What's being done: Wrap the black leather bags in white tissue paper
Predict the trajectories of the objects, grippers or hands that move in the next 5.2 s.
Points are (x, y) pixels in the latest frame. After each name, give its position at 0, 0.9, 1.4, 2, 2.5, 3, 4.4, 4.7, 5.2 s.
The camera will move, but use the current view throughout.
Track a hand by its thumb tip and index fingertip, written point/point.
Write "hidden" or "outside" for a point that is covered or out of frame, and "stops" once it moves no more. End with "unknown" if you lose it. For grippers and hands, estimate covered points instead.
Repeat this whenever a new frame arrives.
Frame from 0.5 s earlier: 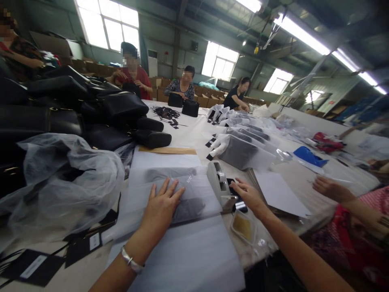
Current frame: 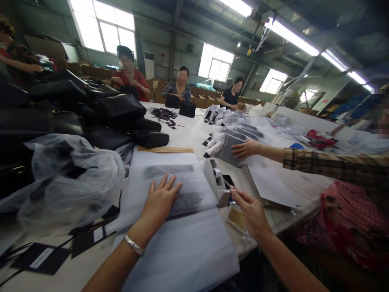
black bag wrapped in white tissue: (172, 191) (175, 193) (176, 194) (173, 193) (172, 195) (168, 158) hidden hidden hidden
strip of clear tape: (227, 191) (202, 185) (154, 175) (155, 175) hidden hidden hidden hidden hidden
left hand: (175, 193)/(182, 184) (154, 183)/(164, 168) (153, 183)/(153, 160) (150, 182)/(153, 163) (177, 170)/(176, 162) (145, 156)/(140, 147) (16, 194)/(11, 188) outside unknown
right hand: (233, 193)/(231, 190) (203, 188)/(204, 191) (157, 179)/(163, 176) (173, 160)/(177, 161) (187, 201)/(175, 188) (185, 156)/(182, 141) unknown

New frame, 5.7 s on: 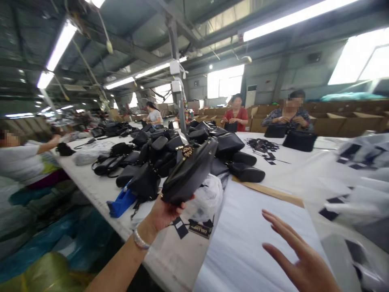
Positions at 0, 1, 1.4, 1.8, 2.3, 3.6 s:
black leather bag with gold charm: (190, 172) (296, 275) (283, 266) (283, 268) (281, 267) hidden
left hand: (175, 187)/(188, 190) (251, 274)/(243, 247) (247, 259)/(249, 261) (253, 249)/(257, 248) (229, 247)/(234, 246) (161, 208)/(158, 203)
right hand: (268, 245)/(268, 215) (349, 269)/(310, 237) (311, 273)/(302, 247) (311, 268)/(298, 248) (327, 280)/(324, 253) unknown

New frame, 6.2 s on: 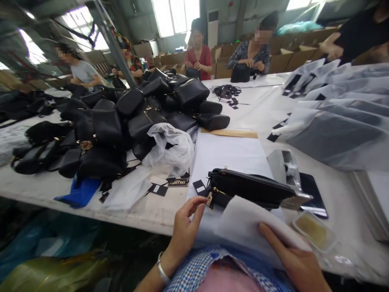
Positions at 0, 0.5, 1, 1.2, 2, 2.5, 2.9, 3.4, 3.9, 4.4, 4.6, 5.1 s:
black leather bag with gold charm: (250, 189) (248, 193) (246, 191) (242, 187) stops
small white tissue sheet: (252, 227) (231, 227) (217, 216) (211, 216) (216, 215) (208, 204) (207, 208) (210, 204) (206, 214) (209, 211) (209, 208) (209, 207)
left hand: (204, 207)/(208, 201) (209, 204)/(208, 197) (212, 212)/(211, 203) (197, 204)/(198, 198) (212, 205)/(212, 204) (208, 207)/(213, 204) (201, 214)/(207, 196) (201, 212)/(206, 193) (205, 211)/(208, 202) (215, 213)/(211, 218) stops
right hand: (259, 228)/(255, 221) (245, 227)/(239, 216) (218, 201)/(213, 203) (216, 200)/(213, 198) (229, 209)/(219, 204) (211, 205)/(212, 207) (211, 200)/(215, 218) (215, 200)/(211, 217) (211, 204)/(212, 215) (246, 201)/(243, 212) (310, 187)/(309, 185) (321, 189)/(315, 188)

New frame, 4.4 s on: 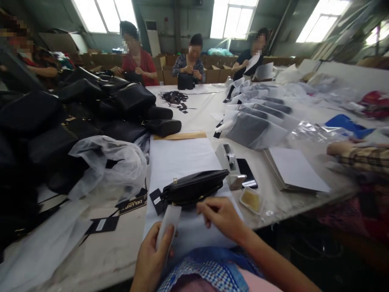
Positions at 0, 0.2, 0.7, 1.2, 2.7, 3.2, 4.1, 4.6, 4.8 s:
strip of clear tape: hidden hidden (243, 172) (247, 182) (177, 218) hidden hidden hidden hidden
left hand: (174, 226)/(172, 232) (174, 226)/(173, 230) (174, 223)/(172, 228) (173, 223)/(172, 227) (168, 227)/(172, 228) (171, 228)/(175, 233) (173, 227)/(176, 229) (171, 241)/(178, 235) (175, 252)/(176, 248)
right hand: (200, 200)/(201, 211) (242, 170)/(242, 168) (247, 170)/(245, 169) (242, 184)/(242, 188) (176, 218)/(177, 226) (180, 219)/(173, 224) (179, 239)/(181, 232) (177, 257)/(180, 264) (183, 255)/(182, 260)

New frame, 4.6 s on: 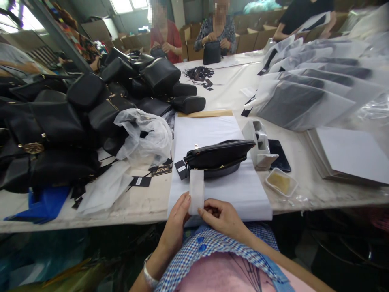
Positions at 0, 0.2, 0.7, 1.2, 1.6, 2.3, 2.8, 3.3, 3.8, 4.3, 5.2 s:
strip of clear tape: hidden hidden (266, 145) (280, 164) (280, 165) (201, 213) (202, 205) hidden hidden hidden hidden
left hand: (194, 197)/(200, 196) (197, 207)/(198, 206) (199, 204)/(198, 203) (198, 202)/(197, 202) (198, 202)/(197, 202) (199, 205)/(199, 204) (197, 207)/(199, 206) (201, 208)/(198, 196) (198, 207)/(183, 188) (194, 203)/(191, 190) (200, 195)/(184, 165)
right hand: (199, 211)/(201, 217) (204, 210)/(203, 214) (269, 146)/(265, 150) (276, 164)/(272, 167) (280, 167)/(278, 169) (209, 213)/(206, 215) (206, 205)/(199, 207) (201, 202)/(193, 201) (195, 202)/(193, 197) (203, 192)/(195, 189) (240, 165)/(224, 152)

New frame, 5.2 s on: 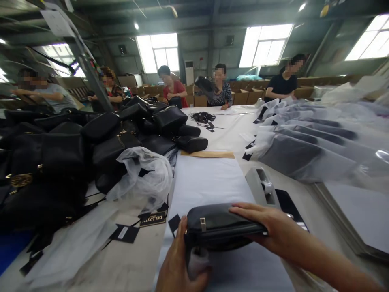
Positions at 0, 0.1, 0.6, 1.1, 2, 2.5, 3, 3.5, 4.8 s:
black leather bag with gold charm: (222, 226) (221, 228) (211, 196) (209, 201) (211, 201) (211, 202) (210, 200) (211, 200) (210, 203)
small white tissue sheet: (198, 261) (196, 265) (166, 215) (165, 217) (165, 221) stops
large white tissue sheet: (210, 188) (210, 188) (210, 188) (210, 188) (210, 188) (210, 188) (210, 188) (200, 161) (203, 156)
left hand: (198, 269)/(182, 219) (190, 270)/(183, 221) (152, 216)/(169, 198) (203, 226)/(204, 196) (205, 222)/(211, 198) (203, 226)/(209, 198) (210, 230)/(209, 199) (208, 225)/(209, 199) (204, 228)/(210, 199)
right hand: (250, 229)/(230, 210) (257, 230)/(231, 213) (247, 215)/(225, 201) (234, 221)/(217, 206) (270, 199)/(270, 201) (214, 161)/(215, 156) (215, 158)/(216, 156) (216, 156)/(215, 156) (224, 154)/(223, 155)

